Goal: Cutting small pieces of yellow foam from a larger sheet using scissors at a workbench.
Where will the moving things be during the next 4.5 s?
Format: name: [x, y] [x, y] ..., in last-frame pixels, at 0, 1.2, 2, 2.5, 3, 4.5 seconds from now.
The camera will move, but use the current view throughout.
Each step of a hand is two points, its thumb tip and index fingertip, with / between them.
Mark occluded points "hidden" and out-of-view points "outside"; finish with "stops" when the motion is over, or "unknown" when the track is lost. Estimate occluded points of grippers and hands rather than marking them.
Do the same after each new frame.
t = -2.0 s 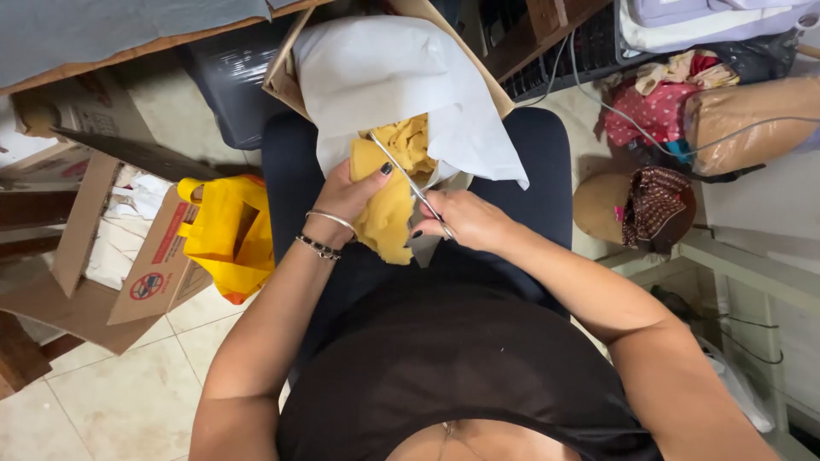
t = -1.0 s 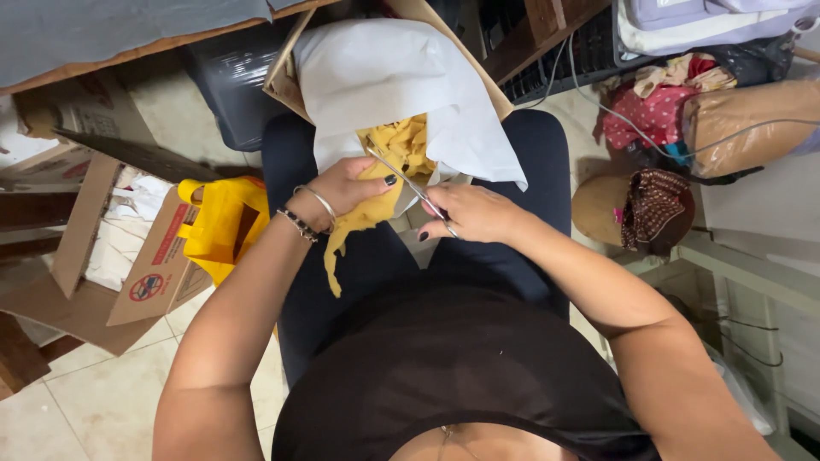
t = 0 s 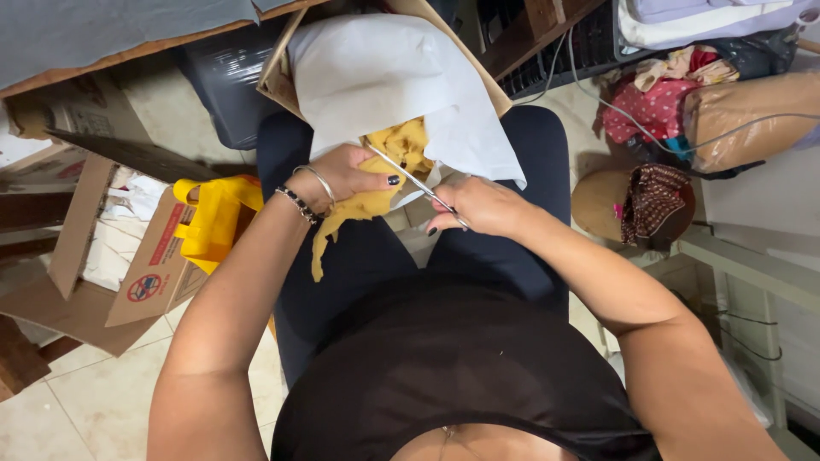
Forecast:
metal scissors: [418, 183] [416, 195] [420, 195] [414, 192] [418, 197] [449, 162]
ragged yellow foam piece: [369, 195] [370, 205] [369, 200] [384, 201] [380, 196] [411, 205]
left hand: [397, 181]/[393, 171] [387, 182]/[386, 156] [382, 169]/[376, 153] [397, 162]/[374, 143] [387, 165]/[376, 153] [399, 180]/[389, 168]
right hand: [430, 231]/[450, 212] [422, 250]/[434, 222] [430, 246]/[434, 232] [409, 237]/[428, 223] [420, 248]/[430, 224] [418, 207]/[434, 209]

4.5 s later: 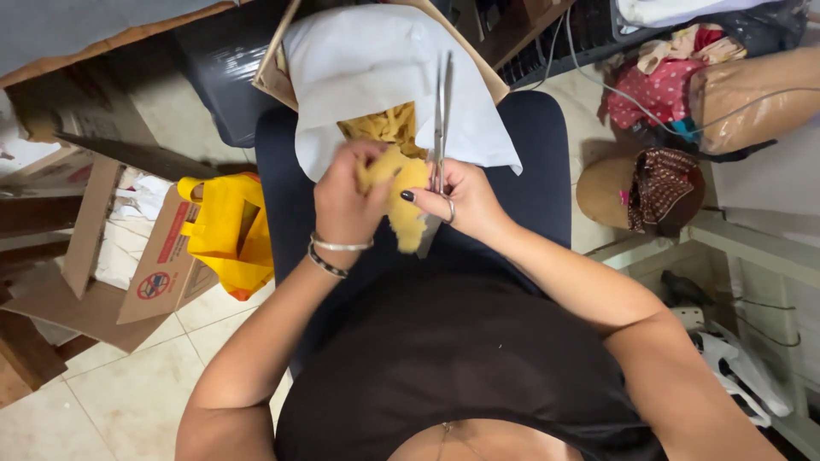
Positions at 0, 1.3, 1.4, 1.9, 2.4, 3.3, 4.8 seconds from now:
metal scissors: [439, 147] [414, 182] [408, 181] [411, 174] [405, 184] [414, 174] [400, 176]
ragged yellow foam piece: [402, 192] [378, 184] [377, 182] [367, 169] [375, 175] [360, 166] [363, 169]
left hand: [389, 167]/[378, 155] [380, 177]/[376, 156] [380, 177]/[376, 153] [367, 161]/[365, 140] [378, 175]/[363, 144] [372, 159]/[368, 142] [371, 156]/[351, 138]
right hand: [410, 193]/[427, 195] [416, 245]/[434, 204] [411, 244]/[432, 204] [412, 214]/[434, 203] [413, 239]/[430, 200] [417, 228]/[429, 202] [400, 219]/[419, 207]

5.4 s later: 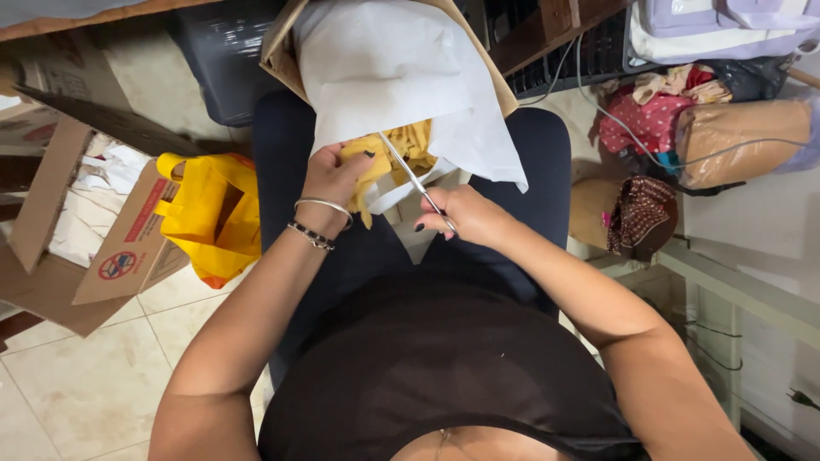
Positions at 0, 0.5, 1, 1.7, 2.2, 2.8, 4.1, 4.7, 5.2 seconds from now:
ragged yellow foam piece: [366, 166] [375, 174] [379, 188] [374, 169] [375, 173] [384, 175] [377, 171] [376, 170] [378, 183]
left hand: [373, 155]/[360, 145] [387, 169]/[372, 145] [396, 189]/[377, 154] [386, 166]/[373, 141] [378, 176]/[360, 149] [379, 161]/[361, 148] [382, 160]/[367, 146] [386, 163]/[368, 148] [378, 176]/[359, 153]
right hand: [415, 225]/[433, 220] [410, 229]/[431, 210] [424, 249]/[440, 211] [426, 239]/[440, 216] [414, 230]/[435, 215] [406, 231]/[420, 214] [405, 222]/[423, 221] [404, 222]/[425, 211] [411, 243]/[432, 214]

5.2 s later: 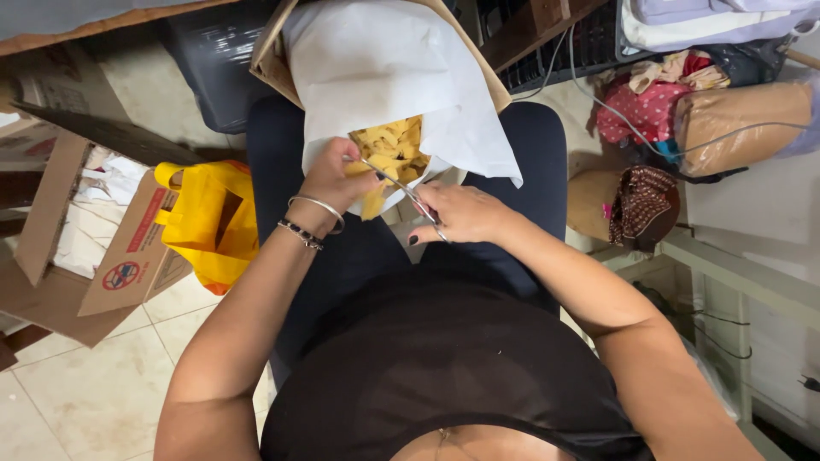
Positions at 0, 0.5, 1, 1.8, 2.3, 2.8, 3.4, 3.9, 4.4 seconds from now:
ragged yellow foam piece: [373, 183] [362, 165] [364, 168] [371, 165] [353, 155] [364, 157] [376, 162] [369, 156] [368, 151]
left hand: [373, 176]/[353, 154] [359, 163]/[351, 152] [371, 167]/[352, 151] [396, 184]/[369, 147] [359, 157]/[356, 146] [372, 166]/[354, 147] [376, 173]/[359, 154] [363, 163]/[355, 146] [361, 156]/[352, 143]
right hand: [407, 243]/[427, 213] [416, 232]/[433, 212] [403, 225]/[424, 217] [404, 223]/[423, 210] [406, 227]/[421, 219] [402, 224]/[423, 214] [412, 233]/[422, 231] [417, 227]/[427, 227] [408, 225]/[422, 222]

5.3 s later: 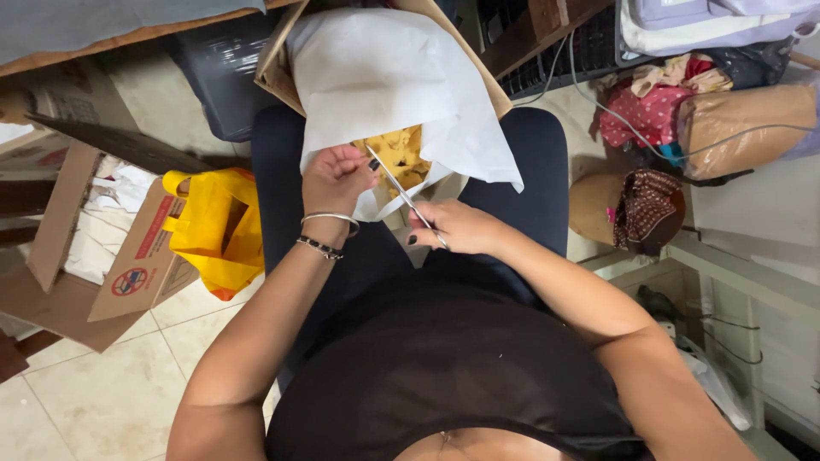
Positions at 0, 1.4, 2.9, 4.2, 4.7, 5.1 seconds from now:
metal scissors: [404, 193] [601, 137] [580, 167] [460, 213] [464, 210] [453, 214]
white fabric bag of foam scraps: [393, 95] [406, 108] [425, 118] outside stops
left hand: [375, 164]/[361, 152] [296, 136]/[295, 41] [421, 193]/[432, 177] outside unknown
right hand: [408, 237]/[423, 230] [532, 155]/[563, 160] [531, 180]/[553, 177] [443, 286]/[434, 249] [449, 275]/[441, 244] [439, 270]/[433, 247]

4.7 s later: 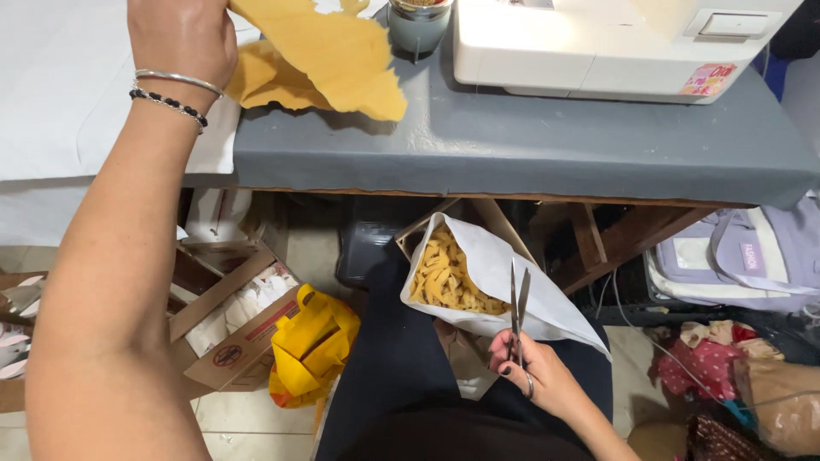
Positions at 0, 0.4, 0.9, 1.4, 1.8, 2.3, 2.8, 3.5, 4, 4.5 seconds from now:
metal scissors: [516, 323] [509, 326] [516, 320] [599, 258] [578, 267] [577, 275] [560, 282] [481, 315] [516, 318] [497, 339]
large yellow foam sheet: [327, 54] [356, 100] [403, 172] [483, 214] [490, 289] [496, 286] [467, 304] [437, 357] [427, 314] [429, 318]
right hand: [499, 361]/[495, 353] [492, 362]/[489, 354] [503, 364]/[498, 343] [531, 288]/[541, 262] [532, 283]/[526, 267] [514, 287]/[527, 273] [557, 293]/[517, 289] [451, 364]/[456, 338] [511, 344]/[510, 358] [494, 381]/[497, 370]

